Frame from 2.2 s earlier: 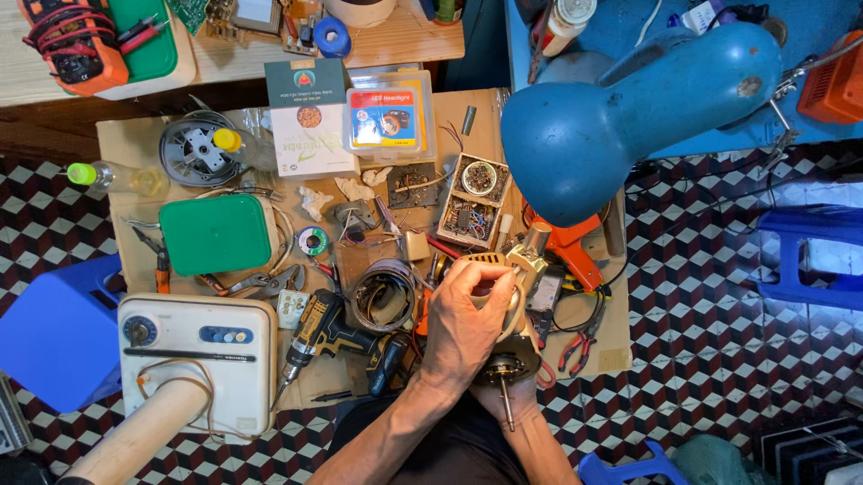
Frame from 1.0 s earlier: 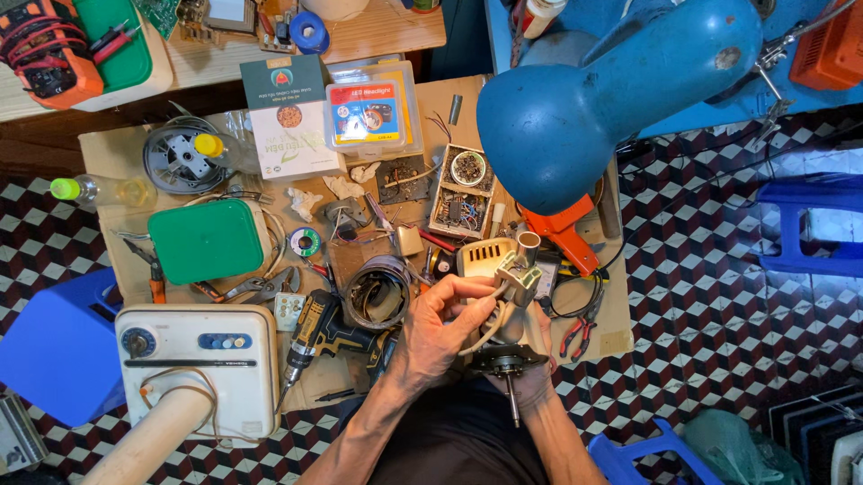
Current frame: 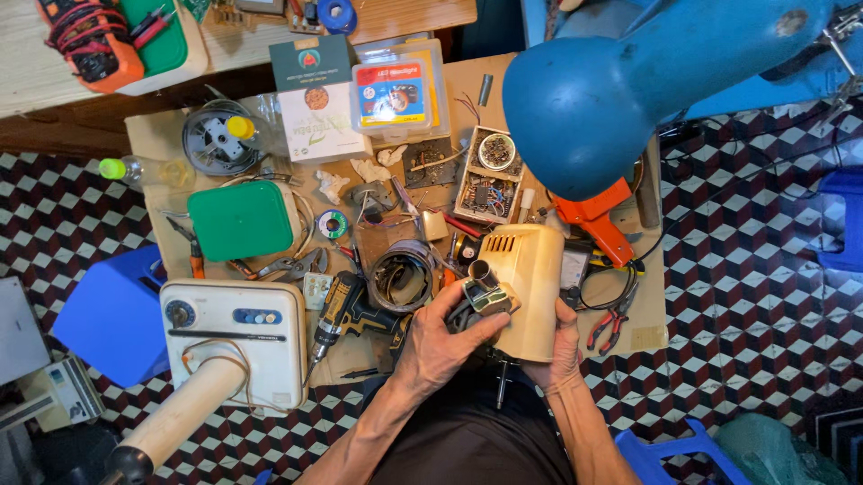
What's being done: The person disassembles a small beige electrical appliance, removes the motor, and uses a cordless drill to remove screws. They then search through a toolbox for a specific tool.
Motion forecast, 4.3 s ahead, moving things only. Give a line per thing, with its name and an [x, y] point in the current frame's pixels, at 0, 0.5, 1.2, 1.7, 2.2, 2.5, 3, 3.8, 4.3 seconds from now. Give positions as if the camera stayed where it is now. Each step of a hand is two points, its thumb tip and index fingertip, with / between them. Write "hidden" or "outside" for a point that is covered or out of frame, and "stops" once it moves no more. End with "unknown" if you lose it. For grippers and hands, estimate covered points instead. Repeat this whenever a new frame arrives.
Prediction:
beige fan motor head: [519, 292] [521, 283] [507, 266] [488, 247] [474, 255] [472, 257] [491, 281] [474, 300] [472, 308]
left hand: [501, 322]/[491, 291] [490, 310]/[482, 277] [539, 306]/[524, 261] [551, 239]/[527, 197] [559, 236]/[529, 204] [545, 233]/[525, 214] [509, 243]/[501, 241] [426, 245]/[476, 242] [471, 290]/[482, 234]
right hand: [561, 298]/[522, 285] [563, 292]/[532, 280] [545, 277]/[509, 267] [536, 272]/[498, 267] [522, 280]/[476, 266] [531, 280]/[479, 267] [531, 283]/[485, 278] [514, 287]/[478, 287] [522, 289]/[489, 288]

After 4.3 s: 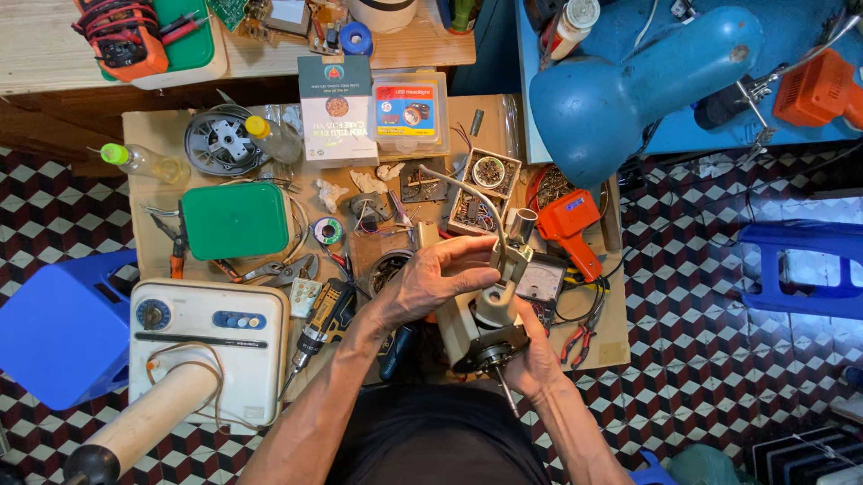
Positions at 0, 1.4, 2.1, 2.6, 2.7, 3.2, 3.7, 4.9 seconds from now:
beige fan motor head: [477, 310] [333, 339] [292, 337] [290, 329] [291, 330] [284, 338] [293, 332] [288, 325]
left hand: [492, 278]/[494, 238] [306, 292]/[309, 279] [317, 295]/[309, 273] [326, 307]/[307, 261] [322, 309]/[308, 263] [314, 304]/[303, 257] [322, 284]/[318, 252] [324, 272]/[317, 242]
right hand: [519, 299]/[486, 300] [390, 318]/[383, 327] [263, 258]/[263, 240] [311, 291]/[324, 279] [312, 293]/[326, 281] [321, 290]/[333, 285] [325, 289]/[337, 284] [312, 289]/[327, 273]

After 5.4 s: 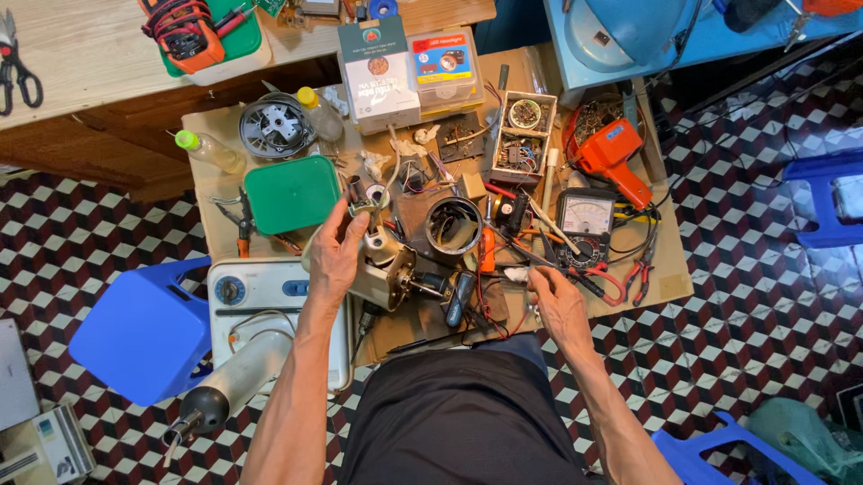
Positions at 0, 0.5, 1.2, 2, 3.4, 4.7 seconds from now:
beige fan motor head: [369, 264] [314, 256] [315, 272] [408, 305] [415, 277] [384, 252]
yellow and black cordless drill: [431, 290] [426, 286] [433, 299] [629, 275] [537, 231] [507, 215]
left hand: [365, 217]/[352, 193] [283, 208]/[262, 183] [250, 223]/[229, 198] [416, 241]/[406, 220] [432, 212]/[420, 195] [798, 315]/[780, 326]
right hand: [534, 273]/[533, 271] [468, 310]/[482, 275] [477, 320]/[478, 298] [601, 319]/[609, 313] [515, 260]/[538, 267] [795, 347]/[762, 339]

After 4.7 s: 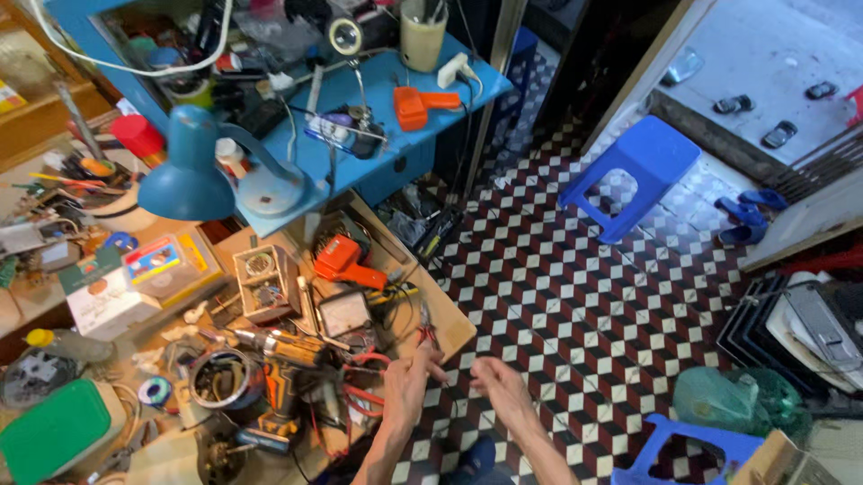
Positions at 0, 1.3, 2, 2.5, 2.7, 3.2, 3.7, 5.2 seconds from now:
cream cylindrical housing with metal parts: [422, 36] [422, 36] [422, 36] [422, 36] [422, 36] [422, 36] [467, 77] [400, 36]
left hand: [423, 349]/[439, 359] [450, 235]/[465, 244] [536, 116]/[544, 126] [563, 105]/[544, 121] [566, 92]/[554, 99] outside outside [464, 35]/[435, 37]
right hand: [479, 365]/[473, 367] [522, 207]/[518, 204] [570, 98]/[561, 117] [591, 81]/[576, 82] [589, 42]/[576, 55] outside [509, 10]/[495, 1] outside

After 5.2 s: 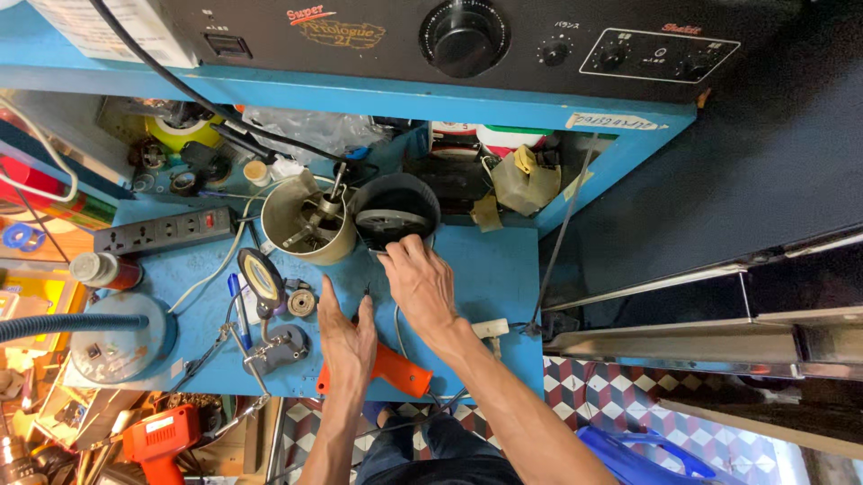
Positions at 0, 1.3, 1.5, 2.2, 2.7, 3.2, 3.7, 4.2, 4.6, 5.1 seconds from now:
left hand: [368, 300]/[321, 278] [434, 340]/[418, 307] [439, 339]/[424, 307] [455, 331]/[443, 302] [452, 341]/[443, 313] [346, 418]/[353, 405] outside outside outside outside
right hand: [380, 259]/[388, 252] [495, 212]/[507, 209] [494, 210]/[508, 208] [471, 201]/[492, 188] [462, 241]/[464, 215] [360, 367]/[353, 353] outside outside outside [491, 456]/[492, 449]

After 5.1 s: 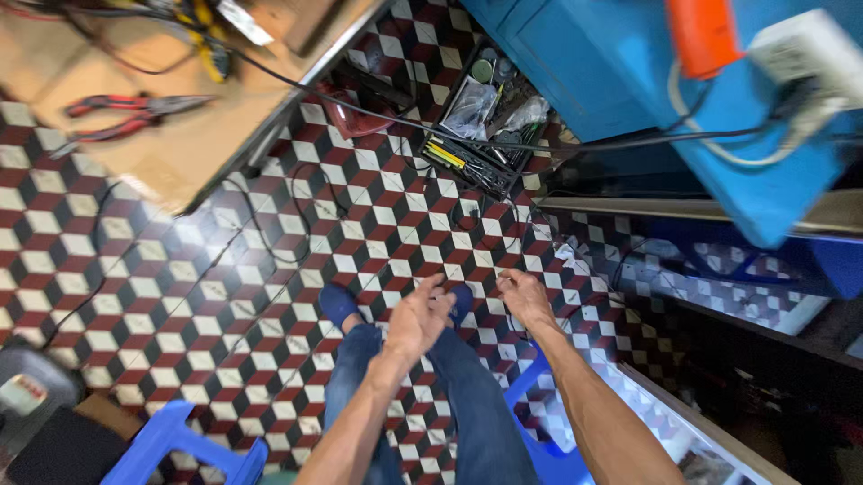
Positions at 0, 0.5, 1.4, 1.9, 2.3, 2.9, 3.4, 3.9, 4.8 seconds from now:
black toolbox tray with tools: [485, 125] [485, 125] [485, 123] [456, 121] [457, 148] [440, 162] [406, 163] [69, 371] hidden
left hand: [450, 296]/[439, 273] [449, 251]/[443, 229] [446, 243]/[440, 224] [441, 200]/[435, 204] [427, 219]/[426, 218] [387, 241]/[388, 236] [357, 234]/[376, 239] [148, 304]/[192, 312] outside
right hand: [500, 280]/[500, 277] [489, 211]/[493, 206] [495, 204]/[502, 197] [458, 211]/[458, 207] [473, 272]/[473, 268] [499, 179]/[502, 179] [509, 202]/[507, 204] [450, 180]/[442, 193] outside/[265, 5]

